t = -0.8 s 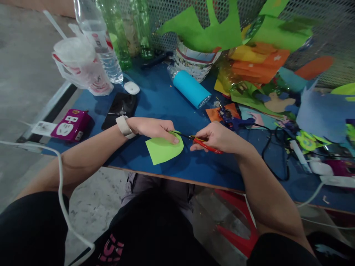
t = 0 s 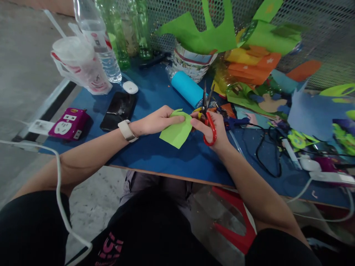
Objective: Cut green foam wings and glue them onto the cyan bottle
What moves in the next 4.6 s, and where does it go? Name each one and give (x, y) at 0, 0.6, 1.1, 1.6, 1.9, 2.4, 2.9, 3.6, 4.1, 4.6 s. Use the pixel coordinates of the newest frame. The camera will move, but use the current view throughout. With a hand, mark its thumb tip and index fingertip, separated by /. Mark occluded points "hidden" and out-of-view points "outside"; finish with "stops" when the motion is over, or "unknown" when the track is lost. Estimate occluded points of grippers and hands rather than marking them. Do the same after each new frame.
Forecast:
green foam wing: (177, 131) (177, 132) (187, 118) (179, 114) (178, 118) (178, 121) (177, 124) (179, 124) (178, 131) (177, 135)
red and yellow scissors: (206, 115) (211, 113) (226, 109) (211, 119) (211, 122) (211, 125) (211, 128) (214, 129) (207, 130) (206, 132)
left hand: (192, 120)/(177, 131) (194, 125)/(169, 129) (192, 108)/(178, 119) (184, 105)/(170, 114) (185, 110)/(171, 117) (183, 112)/(168, 121) (181, 115)/(172, 123) (187, 116)/(174, 122) (186, 122)/(172, 129) (184, 128)/(172, 133)
right hand: (184, 121)/(192, 123) (183, 120)/(190, 118) (198, 111)/(203, 110) (193, 126)/(204, 131) (195, 129)/(209, 135) (199, 134)/(211, 139) (200, 137)/(218, 142) (205, 138)/(210, 142) (195, 140)/(212, 143) (195, 142)/(212, 144)

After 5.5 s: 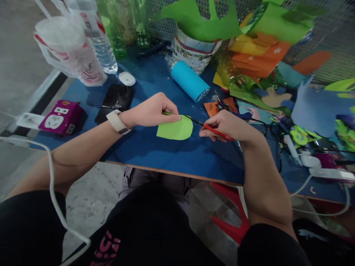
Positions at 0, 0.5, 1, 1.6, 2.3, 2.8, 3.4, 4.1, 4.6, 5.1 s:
green foam wing: (175, 129) (175, 132) (175, 133) (175, 134) (174, 133) (175, 134) (176, 137) (177, 135) (179, 142) (177, 144)
red and yellow scissors: (205, 127) (205, 129) (204, 130) (202, 130) (203, 130) (212, 115) (203, 113) (215, 124) (224, 133) (205, 133)
thin green foam scrap: hidden hidden hidden hidden hidden (179, 107) (180, 115) hidden hidden hidden
right hand: (194, 136)/(213, 140) (194, 139)/(219, 139) (194, 139)/(218, 138) (193, 140)/(211, 142) (193, 140)/(213, 141) (196, 123)/(207, 129) (176, 124)/(194, 123) unknown

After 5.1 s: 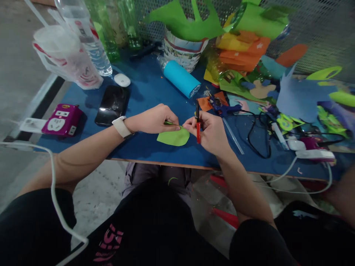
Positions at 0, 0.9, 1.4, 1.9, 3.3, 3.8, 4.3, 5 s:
green foam wing: (174, 137) (174, 132) (174, 132) (174, 131) (174, 132) (174, 132) (176, 118) (178, 98)
red and yellow scissors: (198, 123) (177, 180) (190, 183) (205, 186) (150, 76) stops
left hand: (181, 129)/(168, 134) (180, 126)/(172, 132) (180, 125)/(171, 131) (179, 125)/(172, 130) (179, 124)/(172, 130) (180, 125)/(172, 130) (170, 100)/(168, 107) (174, 95)/(163, 103)
right hand: (179, 125)/(193, 128) (177, 184)/(171, 176) unknown

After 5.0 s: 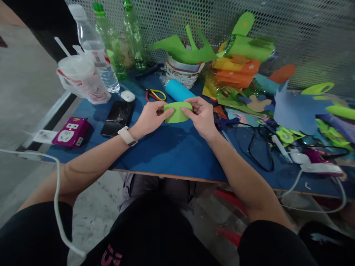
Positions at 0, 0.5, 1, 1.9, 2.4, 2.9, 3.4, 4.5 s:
green foam wing: (177, 112) (174, 112) (168, 110) (174, 109) (174, 113) (179, 113) (178, 118) (179, 108)
cyan wrapped bottle: (179, 91) (181, 93) (181, 95) (164, 124) stops
left hand: (174, 109)/(164, 117) (167, 108)/(161, 114) (159, 105)/(157, 106) (169, 94)/(155, 108) (170, 96)/(160, 110) (171, 102)/(169, 102) (177, 109)/(179, 107) (171, 103)/(175, 98)
right hand: (179, 108)/(183, 104) (184, 103)/(187, 95) (181, 108)/(187, 93) (180, 103)/(185, 108) (192, 94)/(188, 95) (174, 108)/(179, 113) (174, 110)/(181, 121) (185, 104)/(183, 103)

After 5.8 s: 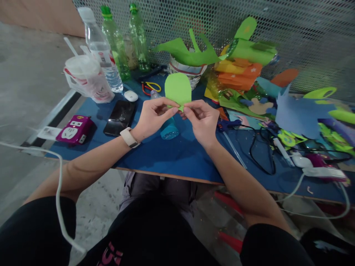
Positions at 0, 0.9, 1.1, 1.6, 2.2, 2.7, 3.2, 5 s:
green foam wing: (178, 89) (180, 91) (179, 92) (179, 92) (177, 95) (179, 94) (181, 93) (181, 97)
left hand: (181, 109)/(178, 108) (179, 108)/(171, 100) (181, 108)/(173, 104) (184, 112)/(174, 106) (183, 113)/(177, 104) (182, 112)/(175, 107) (183, 111)/(175, 107) (75, 63)/(64, 65)
right hand: (184, 108)/(183, 108) (181, 108)/(189, 103) (181, 109)/(186, 105) (180, 109)/(184, 108) (180, 109)/(183, 108) (179, 110)/(183, 108) (180, 108)/(183, 106) (172, 114)/(180, 111)

